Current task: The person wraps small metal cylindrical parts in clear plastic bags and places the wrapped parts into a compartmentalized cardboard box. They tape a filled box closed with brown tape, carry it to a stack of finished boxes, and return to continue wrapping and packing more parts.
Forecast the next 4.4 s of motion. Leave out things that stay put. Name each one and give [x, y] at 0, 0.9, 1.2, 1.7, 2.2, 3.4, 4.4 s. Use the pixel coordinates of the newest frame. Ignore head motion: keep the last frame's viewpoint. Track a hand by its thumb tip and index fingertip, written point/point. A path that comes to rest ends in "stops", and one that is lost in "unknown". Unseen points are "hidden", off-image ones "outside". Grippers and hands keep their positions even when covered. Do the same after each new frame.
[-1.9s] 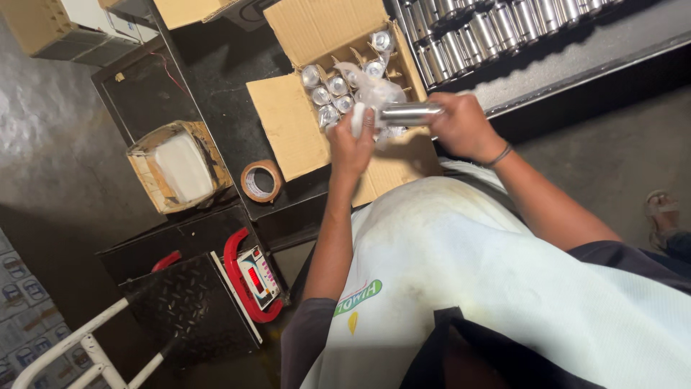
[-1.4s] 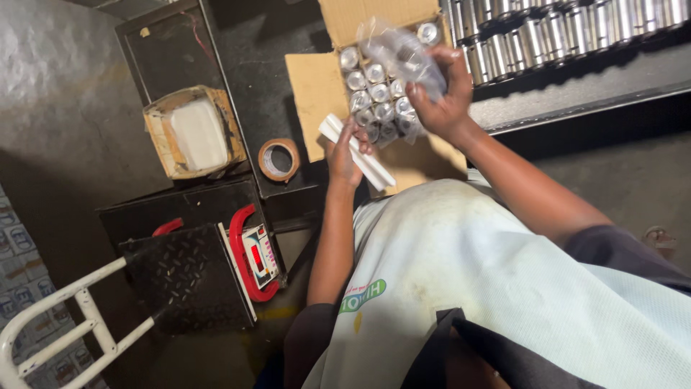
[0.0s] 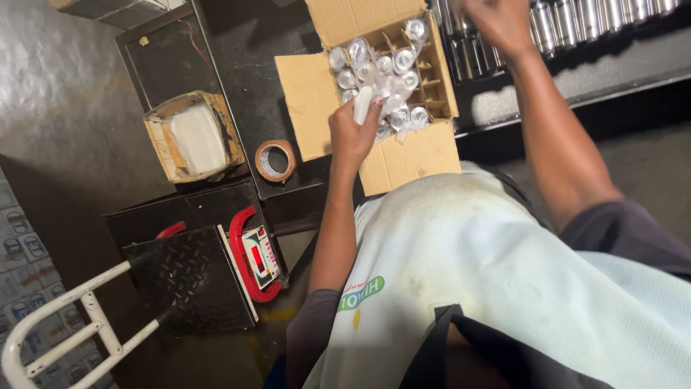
folded stack of plastic bags: [363, 105] [378, 147] [389, 139] [381, 111] [365, 115] [375, 149] [369, 100]
steel cylindrical pin: [462, 13] [393, 80] hidden hidden hidden hidden hidden
clear plastic bag: [387, 91] [393, 78] hidden hidden hidden hidden hidden
steel cylindrical pin: hidden hidden hidden hidden [484, 53] [420, 48] hidden
clear plastic bag: hidden hidden hidden [411, 110] [398, 108] [418, 49] hidden
left hand: [379, 99]/[370, 107] [377, 126]/[382, 119] [373, 113]/[379, 99] [394, 113]/[384, 107] [381, 105]/[372, 108] [374, 127]/[378, 119] [380, 102]/[372, 97]
right hand: [463, 17]/[457, 30] [394, 62]/[398, 7] [399, 107]/[401, 104] [427, 122]/[424, 92] [471, 79]/[495, 54] [423, 32]/[425, 28] [451, 46]/[470, 25]

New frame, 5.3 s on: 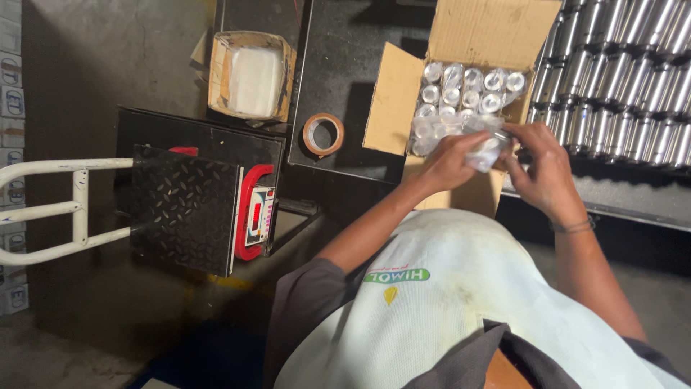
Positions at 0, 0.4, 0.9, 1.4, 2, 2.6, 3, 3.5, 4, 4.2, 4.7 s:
folded stack of plastic bags: [483, 156] [483, 186] [399, 167] [422, 175] [422, 154] [435, 143] [444, 147] [440, 147] [448, 148] [448, 145] [439, 161]
steel cylindrical pin: [499, 136] [467, 154] [476, 204] [482, 169] [486, 168] stops
clear plastic bag: [448, 132] [440, 148] [469, 193] [480, 169] [485, 168] [491, 167] stops
steel cylindrical pin: hidden hidden hidden hidden hidden hidden [519, 172] [514, 185] [547, 134] [543, 133] [494, 182]
clear plastic bag: hidden hidden hidden hidden [468, 157] [462, 153] [476, 154] [472, 150] [481, 157] [484, 152] [482, 169]
left hand: [474, 160]/[488, 132] [472, 187]/[490, 163] [417, 146]/[416, 152] [426, 157]/[434, 150] [447, 139]/[446, 137] [450, 149]/[436, 147] [460, 149]/[446, 150] [457, 149]/[443, 151] [465, 150]/[451, 154] [466, 144]/[454, 147] [453, 140]/[459, 144]
right hand: [507, 147]/[509, 129] [488, 170]/[485, 154] [478, 197]/[480, 182] [491, 167]/[496, 149] [478, 146]/[484, 150] [524, 148]/[541, 155] [514, 168]/[520, 171] [508, 188]/[519, 185] [535, 135]/[560, 138] [542, 148]/[533, 162] [491, 173]/[487, 161]

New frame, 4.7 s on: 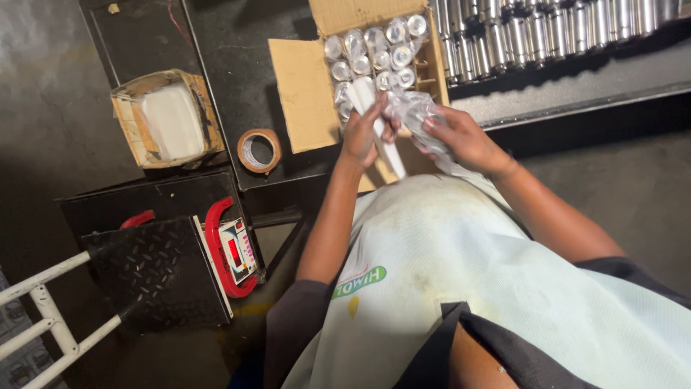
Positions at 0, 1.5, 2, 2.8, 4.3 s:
folded stack of plastic bags: [377, 128] [384, 108] [361, 107] [392, 96] [359, 140]
steel cylindrical pin: hidden hidden [442, 55] [425, 117] [417, 87]
clear plastic bag: hidden [396, 112] [391, 114] [395, 67] [412, 89]
left hand: [381, 102]/[390, 103] [396, 110]/[394, 110] [376, 105]/[369, 112] [406, 90]/[402, 96] [366, 108]/[368, 112]
right hand: [426, 121]/[420, 109] [402, 124]/[399, 100] [460, 68]/[441, 29] [450, 143]/[435, 89] [415, 84]/[421, 80]

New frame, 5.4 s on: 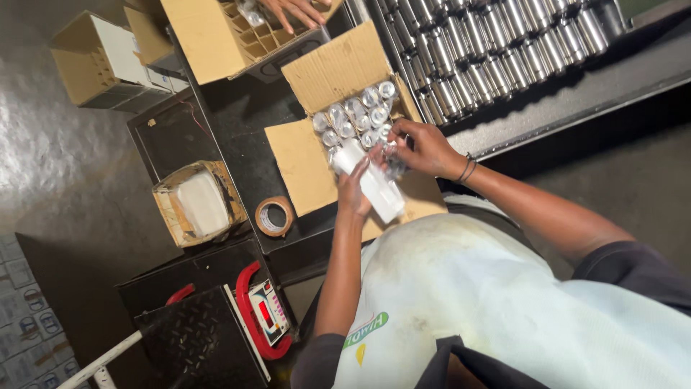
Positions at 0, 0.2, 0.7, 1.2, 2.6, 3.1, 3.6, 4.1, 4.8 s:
folded stack of plastic bags: [370, 182] [389, 182] [367, 175] [355, 171] [360, 199] [360, 200] [376, 171] [371, 158] [359, 148]
steel cylindrical pin: hidden hidden hidden [409, 148] [407, 124] [401, 129] hidden hidden hidden
clear plastic bag: [389, 158] [387, 157] [391, 142] [387, 162] [403, 118] [397, 128] hidden hidden hidden
clear plastic bag: hidden hidden hidden hidden hidden hidden [393, 157] [400, 192] [390, 148]
left hand: [367, 157]/[372, 145] [373, 156]/[378, 146] [368, 152]/[370, 146] [373, 175]/[366, 176] [356, 168]/[360, 176] [364, 179]/[366, 170] [373, 151]/[376, 143] [389, 157]/[388, 155] [376, 145]/[371, 146]
right hand: [385, 158]/[390, 149] [397, 142]/[400, 139] [399, 139]/[406, 143] [396, 180]/[400, 142] [406, 138]/[410, 123] [391, 142]/[391, 132] [395, 159]/[401, 146] [400, 159]/[390, 132] [439, 115]/[431, 131]

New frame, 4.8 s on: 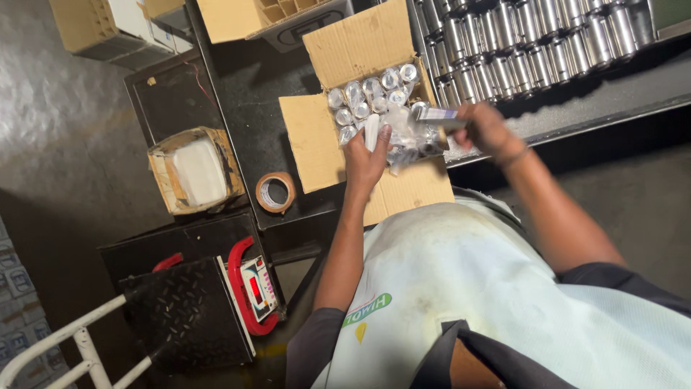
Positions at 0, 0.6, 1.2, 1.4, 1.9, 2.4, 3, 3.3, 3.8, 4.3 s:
cardboard box with dividers: [382, 123] [382, 123] [382, 123] [382, 123] [383, 121] [386, 118] [372, 180] [369, 178] [368, 178] [376, 175]
folded stack of plastic bags: [371, 132] [412, 151] [369, 174] [369, 179] [345, 194] [356, 169] [302, 169] [294, 173] [352, 177] [385, 177]
steel cylindrical pin: [441, 116] [411, 137] [417, 92] [418, 89] [417, 89] [417, 89] [417, 89] hidden hidden hidden
clear plastic bag: [404, 135] [381, 131] [410, 93] [417, 89] [417, 89] [417, 89] [417, 89] hidden hidden hidden
left hand: [389, 130]/[383, 131] [414, 156]/[410, 155] [372, 145]/[377, 149] [371, 150]/[373, 156] [356, 192]/[349, 189] [367, 168]/[365, 164] [342, 181]/[281, 163] [327, 185]/[273, 169] [362, 169]/[356, 140] [380, 181]/[371, 162]
right hand: [457, 107]/[446, 122] [421, 138]/[421, 139] [410, 102]/[417, 90] [408, 101]/[416, 83] [426, 119]/[414, 94] [460, 144]/[456, 154] [410, 134]/[420, 88] [384, 207]/[390, 163] [426, 173]/[440, 146] [394, 180]/[378, 142]

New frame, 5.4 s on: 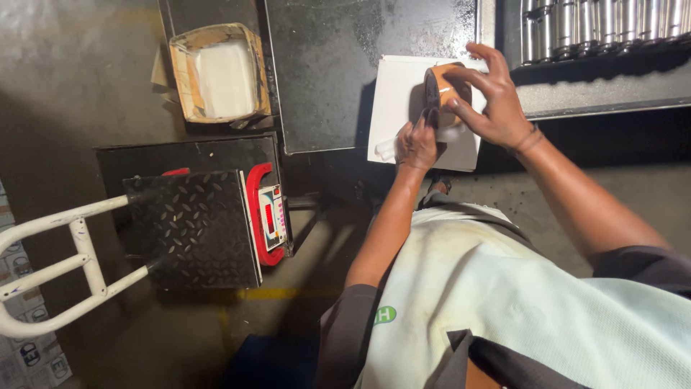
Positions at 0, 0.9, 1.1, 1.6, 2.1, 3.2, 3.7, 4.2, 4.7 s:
cardboard box with dividers: [425, 112] [423, 114] [423, 114] [418, 116] [423, 108] [432, 125] [405, 131] [233, 205] [229, 190]
roll of brown tape: [446, 93] [425, 103] [414, 172] [403, 178] [412, 183] [324, 116] stops
folded stack of plastic bags: [389, 149] [417, 134] [405, 178] [399, 186] [394, 193] [389, 190] [379, 205] [260, 266] hidden
left hand: [439, 131]/[437, 113] [447, 120]/[416, 116] [429, 181]/[416, 167] [419, 167]/[406, 168] [421, 171]/[415, 178] [390, 163]/[381, 169] [389, 206]/[384, 199] [260, 263]/[267, 260] [235, 264]/[225, 267]
right hand: [450, 107]/[451, 81] [385, 57]/[394, 42] [373, 73]/[397, 66] [374, 66]/[392, 58] [412, 176]/[410, 177] [441, 89]/[440, 75] [413, 48]/[408, 62] [197, 138]/[204, 141] [194, 124]/[204, 129]

